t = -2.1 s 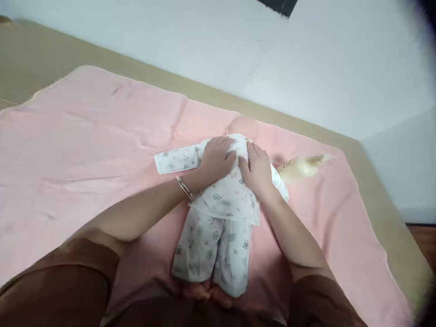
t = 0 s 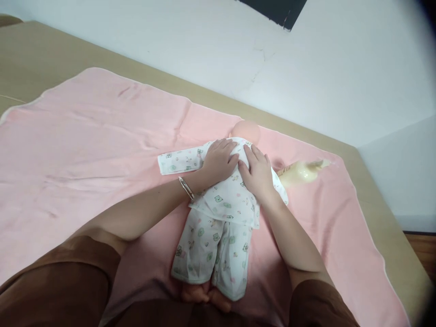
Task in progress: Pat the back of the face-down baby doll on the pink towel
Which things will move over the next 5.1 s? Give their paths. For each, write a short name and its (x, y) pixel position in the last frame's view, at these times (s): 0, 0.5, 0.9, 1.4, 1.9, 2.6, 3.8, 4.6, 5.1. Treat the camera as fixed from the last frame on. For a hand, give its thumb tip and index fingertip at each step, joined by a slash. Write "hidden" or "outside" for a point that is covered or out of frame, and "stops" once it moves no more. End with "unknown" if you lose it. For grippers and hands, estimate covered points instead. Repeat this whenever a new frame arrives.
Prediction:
left hand: (235, 154)/(238, 145) (235, 153)/(238, 146) (235, 154)/(238, 146) (238, 156)/(235, 158) (239, 158)/(239, 151) (238, 155)/(241, 146) (234, 152)/(240, 147) (234, 153)/(238, 146) (244, 166)/(242, 148)
right hand: (240, 161)/(243, 146) (241, 161)/(244, 146) (241, 161)/(244, 146) (242, 166)/(244, 151) (243, 162)/(247, 148) (243, 161)/(243, 149) (238, 165)/(236, 150) (290, 214)/(283, 173) (332, 172)/(338, 153)

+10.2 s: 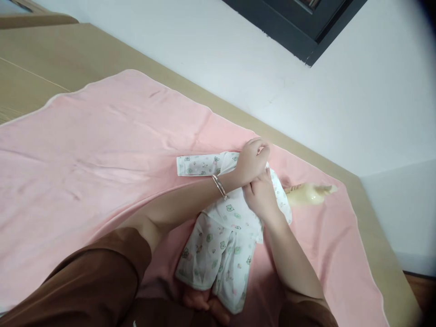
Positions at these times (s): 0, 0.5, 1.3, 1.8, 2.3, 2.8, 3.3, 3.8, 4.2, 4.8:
left hand: (266, 148)/(270, 152) (257, 153)/(261, 157) (249, 159)/(254, 159) (250, 160)/(256, 158) (251, 159)/(256, 161) (251, 159)/(256, 162) (252, 160)/(257, 162) (249, 157)/(253, 158) (250, 157)/(254, 158) (249, 167)/(249, 158)
right hand: (247, 178)/(241, 167) (246, 178)/(250, 160) (249, 179)/(258, 166) (256, 171)/(260, 160) (257, 170)/(259, 157) (253, 172)/(257, 159) (251, 172)/(255, 157) (243, 183)/(243, 166) (254, 173)/(257, 160) (253, 179)/(262, 167)

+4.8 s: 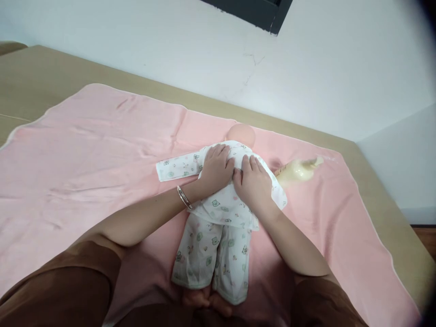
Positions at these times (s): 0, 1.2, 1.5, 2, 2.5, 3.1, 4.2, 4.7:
left hand: (231, 158)/(231, 149) (235, 164)/(234, 150) (232, 165)/(234, 155) (235, 164)/(235, 156) (234, 162)/(232, 147) (235, 163)/(235, 153) (235, 163)/(236, 157) (233, 161)/(235, 154)
right hand: (237, 170)/(245, 156) (242, 162)/(245, 148) (239, 170)/(246, 157) (240, 165)/(244, 154) (241, 161)/(248, 148) (241, 162)/(246, 149) stops

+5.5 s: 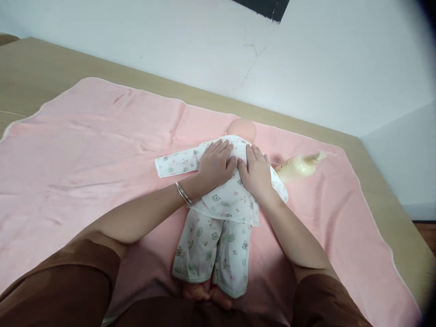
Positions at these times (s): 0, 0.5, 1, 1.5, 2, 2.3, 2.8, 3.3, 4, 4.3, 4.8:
left hand: (233, 156)/(233, 145) (234, 158)/(234, 144) (236, 161)/(239, 158) (236, 160)/(239, 160) (234, 161)/(240, 158) (233, 160)/(238, 159) (234, 155)/(232, 140) (228, 153)/(230, 139) (229, 153)/(231, 139) (232, 155)/(236, 143) (261, 200)/(278, 172)
right hand: (241, 159)/(247, 146) (241, 159)/(246, 144) (240, 172)/(240, 156) (241, 167)/(244, 154) (240, 162)/(244, 146) (238, 167)/(242, 153) (240, 161)/(252, 141) (235, 167)/(237, 145) (231, 168)/(232, 150) (263, 162)/(259, 144) (327, 158)/(318, 153)

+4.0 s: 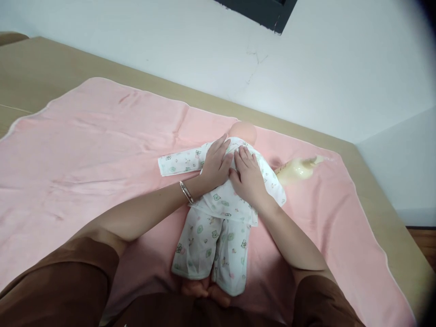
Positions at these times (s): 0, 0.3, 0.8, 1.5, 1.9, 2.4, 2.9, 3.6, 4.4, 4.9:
left hand: (231, 154)/(232, 141) (233, 156)/(237, 146) (261, 200)/(277, 174) (300, 152)/(310, 163) (278, 167)/(302, 185) (257, 166)/(279, 164) (248, 146)/(289, 156) (275, 164)/(306, 168) (258, 156)/(274, 139) (250, 140)/(250, 122)
right hand: (232, 169)/(233, 152) (263, 164)/(259, 147) (324, 161)/(315, 156) (316, 163)/(304, 167) (289, 194)/(286, 159) (263, 198)/(259, 164) (234, 235)/(244, 178) (242, 223)/(253, 169) (221, 228)/(252, 177) (230, 172)/(224, 151)

